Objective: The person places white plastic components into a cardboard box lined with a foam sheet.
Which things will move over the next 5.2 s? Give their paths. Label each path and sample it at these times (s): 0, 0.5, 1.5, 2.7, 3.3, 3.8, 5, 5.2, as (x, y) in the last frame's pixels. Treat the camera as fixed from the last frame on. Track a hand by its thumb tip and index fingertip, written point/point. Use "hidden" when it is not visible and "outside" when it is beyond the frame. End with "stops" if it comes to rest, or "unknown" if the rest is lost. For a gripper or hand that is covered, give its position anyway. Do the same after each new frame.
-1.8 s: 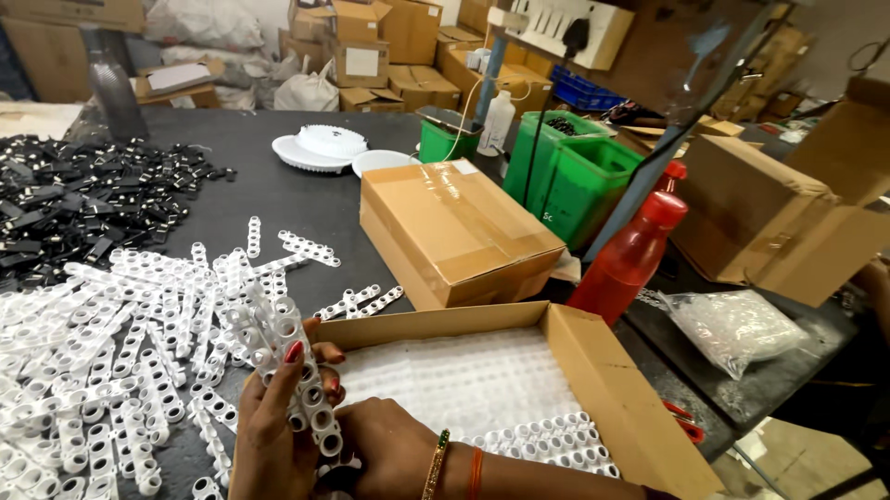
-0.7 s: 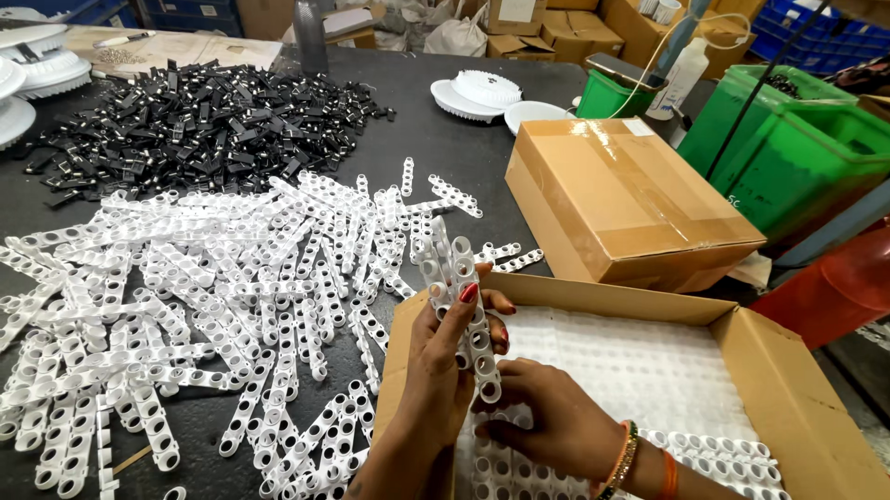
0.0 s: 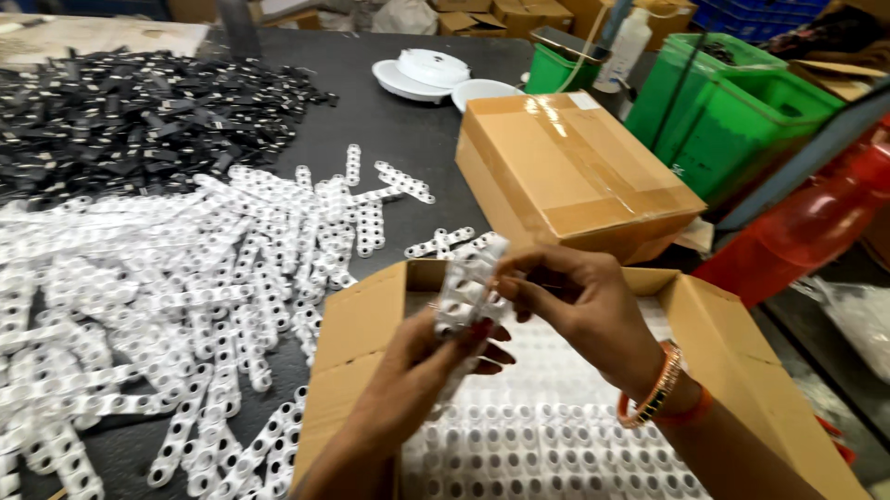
bunch of white plastic lens strips: (467, 294) (431, 293) (272, 317) (298, 317) (314, 321) (508, 308) (638, 279) (614, 307)
white plastic lens strip: (476, 285) (474, 331) (420, 430) (416, 436) (419, 433) hidden hidden hidden
left hand: (479, 327)/(499, 316) (449, 302)/(470, 303) (286, 308)/(297, 293) (312, 309)/(322, 296) (327, 309)/(336, 292) (513, 354)/(530, 330) (624, 309)/(616, 288) (619, 318)/(595, 338)
right hand: (502, 289)/(490, 269) (528, 263)/(516, 260) (420, 385)/(413, 383) (418, 406)/(417, 389) (429, 445)/(416, 417) (554, 319)/(538, 289) (724, 381)/(709, 341) (686, 378)/(671, 340)

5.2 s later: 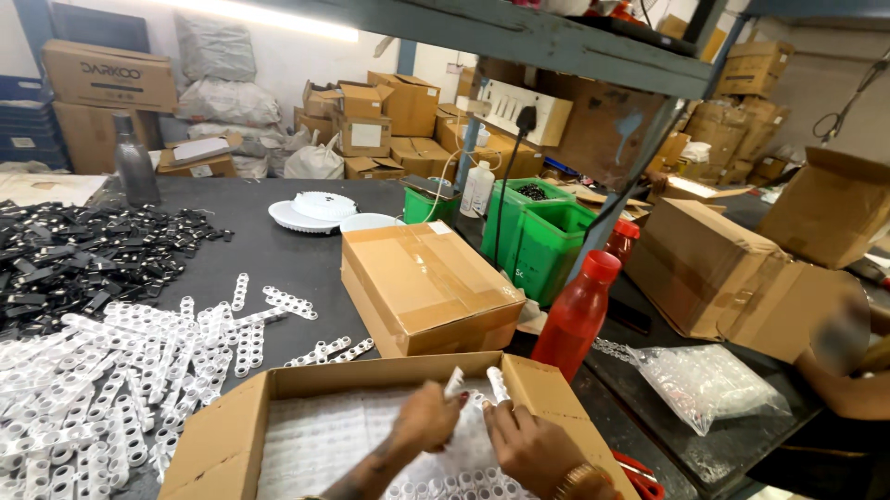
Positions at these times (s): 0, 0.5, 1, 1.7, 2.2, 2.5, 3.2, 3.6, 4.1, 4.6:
bunch of white plastic lens strips: (456, 386) (486, 423) (484, 412) (485, 411) stops
bunch of white plastic lens strips: hidden hidden hidden hidden hidden hidden (136, 446) (136, 446) (136, 446) (153, 452)
left hand: (461, 395)/(449, 417) (480, 415)/(459, 408) (471, 407)/(461, 392) (470, 405)/(465, 396) (489, 412)/(484, 392) (436, 375)/(434, 367) (55, 476)/(53, 479) (49, 469)/(53, 464) (89, 498)/(88, 487) (102, 497)/(103, 494)
right hand: (514, 436)/(498, 406) (521, 462)/(504, 433) (502, 438)/(497, 428) (506, 440)/(499, 433) (545, 397)/(540, 385) (474, 380)/(464, 364) (134, 429)/(147, 419) (159, 430)/(157, 423) (128, 451)/(160, 416) (151, 451)/(173, 416)

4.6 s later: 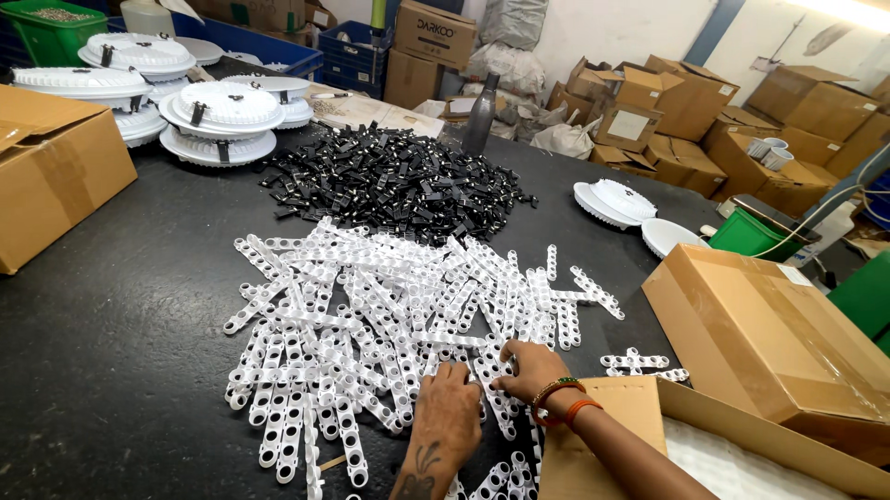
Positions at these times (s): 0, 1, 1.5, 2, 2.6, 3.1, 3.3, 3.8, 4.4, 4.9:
bunch of white plastic lens strips: (494, 386) (491, 387) (489, 387) (481, 389) (475, 384) (584, 356) (687, 388) outside outside outside
left hand: (471, 409)/(470, 405) (481, 425)/(459, 384) (489, 423)/(471, 396) (490, 418)/(466, 373) (468, 398)/(448, 368) (602, 372)/(594, 363) (723, 415)/(714, 404) outside outside outside/(795, 497)
right hand: (494, 385)/(508, 361) (492, 403)/(515, 377) (487, 388)/(508, 392) (480, 388)/(495, 392) (475, 379)/(485, 371) (606, 342)/(584, 352) (724, 385)/(699, 380) outside outside outside

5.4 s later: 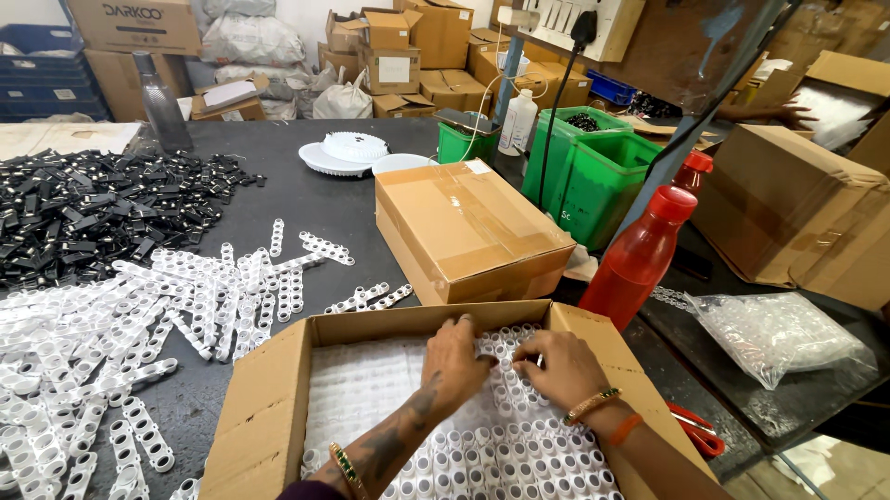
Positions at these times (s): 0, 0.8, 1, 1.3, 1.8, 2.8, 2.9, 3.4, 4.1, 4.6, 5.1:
bunch of white plastic lens strips: (509, 372) (517, 361) (511, 349) stops
white plastic lens strips: hidden hidden hidden hidden (139, 418) (142, 408) (148, 397) (188, 321) (466, 375) stops
white plastic lens strip: hidden hidden hidden hidden hidden (46, 469) (47, 468) (116, 447) (158, 376) (437, 368) (433, 358)
left hand: (494, 360)/(477, 333) (529, 416)/(533, 360) (522, 407)/(521, 351) (186, 368)/(184, 350) (85, 490)/(61, 477) (87, 480)/(72, 466) (88, 476)/(72, 473) (103, 477)/(110, 462) (147, 407)/(130, 388) (418, 370)/(425, 363) (418, 360)/(420, 355)
right hand: (519, 364)/(518, 355) (558, 406)/(551, 389) (561, 397)/(551, 376) (473, 350)/(470, 338) (133, 439)/(163, 401) (158, 426)/(170, 401) (160, 419)/(166, 394) (175, 324)/(184, 317) (452, 377)/(462, 367) (471, 374)/(478, 361) (474, 372)/(477, 364)

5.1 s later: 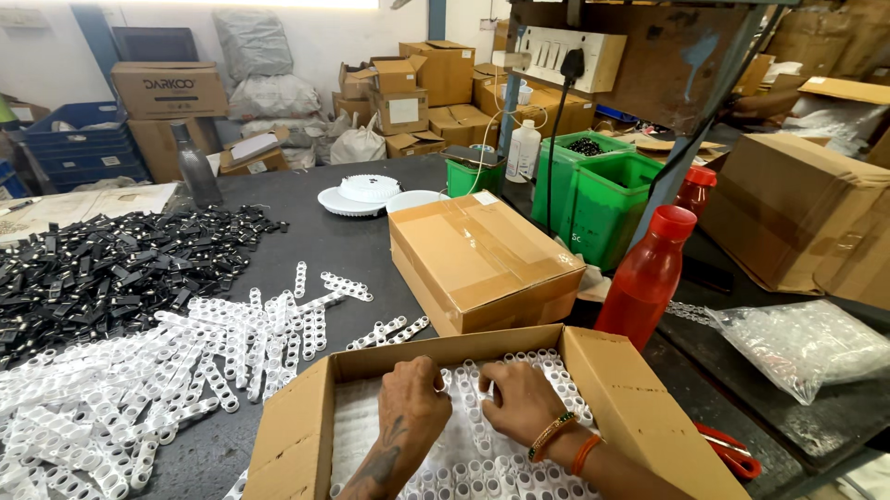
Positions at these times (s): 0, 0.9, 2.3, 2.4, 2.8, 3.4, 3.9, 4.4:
white plastic lens strips: (480, 407) (480, 400) (472, 383) (470, 381) (472, 379) (459, 386) (458, 405) (458, 405)
white plastic lens strip: (448, 389) (455, 400) (465, 397) (463, 396) (463, 400) (463, 402) (477, 415) hidden
left hand: (433, 392)/(435, 387) (438, 404)/(436, 388) (453, 396)/(447, 375) (451, 394)/(445, 372) (454, 399)/(443, 372) (456, 396)/(446, 371) (486, 400)/(473, 366) (508, 438)/(483, 375)
right hand: (488, 401)/(490, 393) (490, 410)/(489, 405) (489, 448)/(481, 426) (485, 447)/(483, 429) (480, 452)/(483, 436) (489, 440)/(486, 422) (533, 395)/(529, 381) (577, 426)/(566, 409)

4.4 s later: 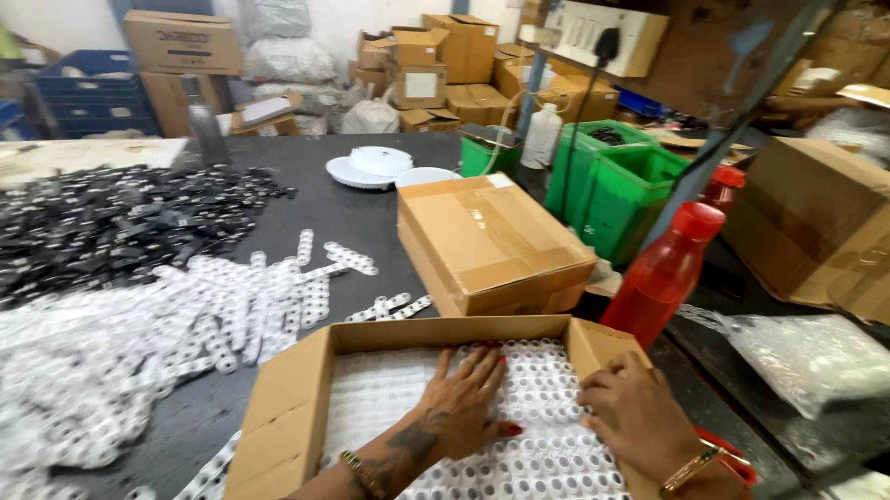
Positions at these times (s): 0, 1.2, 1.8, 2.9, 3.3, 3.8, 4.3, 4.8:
bunch of white plastic lens strips: hidden (279, 300) (260, 314) (435, 380) (434, 373) (401, 362) (394, 368) (413, 374)
left hand: (523, 426)/(501, 359) (248, 300)/(241, 296) (248, 314)/(243, 306) (438, 385)/(431, 374) (446, 382)/(441, 371) (413, 365)/(412, 350) (408, 373)/(404, 355) (422, 384)/(405, 360)
right hand: (595, 421)/(585, 403) (289, 307)/(304, 297) (262, 303)/(269, 294) (466, 396)/(469, 389) (473, 400)/(477, 395) (489, 370)/(486, 360) (443, 348)/(448, 337) (460, 379)/(472, 355)

